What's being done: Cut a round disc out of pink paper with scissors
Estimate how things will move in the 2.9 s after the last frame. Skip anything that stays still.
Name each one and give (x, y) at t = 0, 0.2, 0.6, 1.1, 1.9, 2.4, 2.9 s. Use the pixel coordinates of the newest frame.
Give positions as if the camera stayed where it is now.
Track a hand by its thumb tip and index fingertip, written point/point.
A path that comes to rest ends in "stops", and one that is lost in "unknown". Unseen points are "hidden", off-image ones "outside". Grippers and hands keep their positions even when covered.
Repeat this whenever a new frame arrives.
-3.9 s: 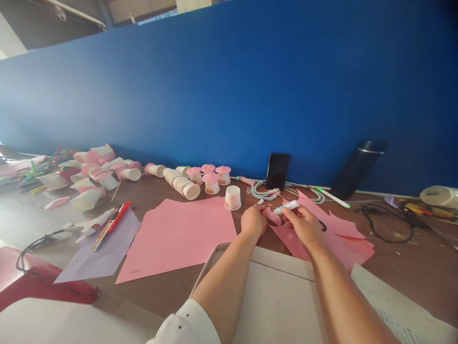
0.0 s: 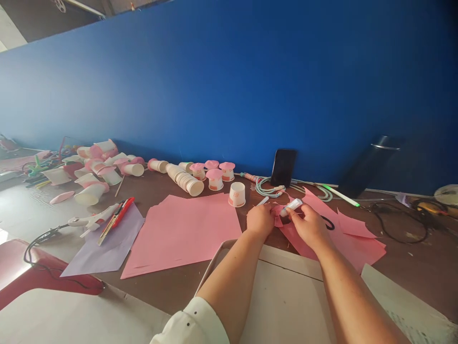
white glue stick: (291, 207) (291, 207) (287, 208) (284, 210) (283, 213) (293, 207) (285, 211)
left hand: (274, 211)/(276, 206) (274, 211)/(276, 204) (277, 211)/(276, 206) (276, 213)/(279, 210) (275, 212)/(277, 214) (273, 214)/(276, 216) (278, 212)/(279, 213)
right hand: (287, 208)/(288, 210) (285, 210)/(286, 209) (284, 213)/(283, 212) (284, 215)/(281, 212) (282, 218)/(279, 218) (288, 208)/(289, 209) (284, 216)/(280, 212)

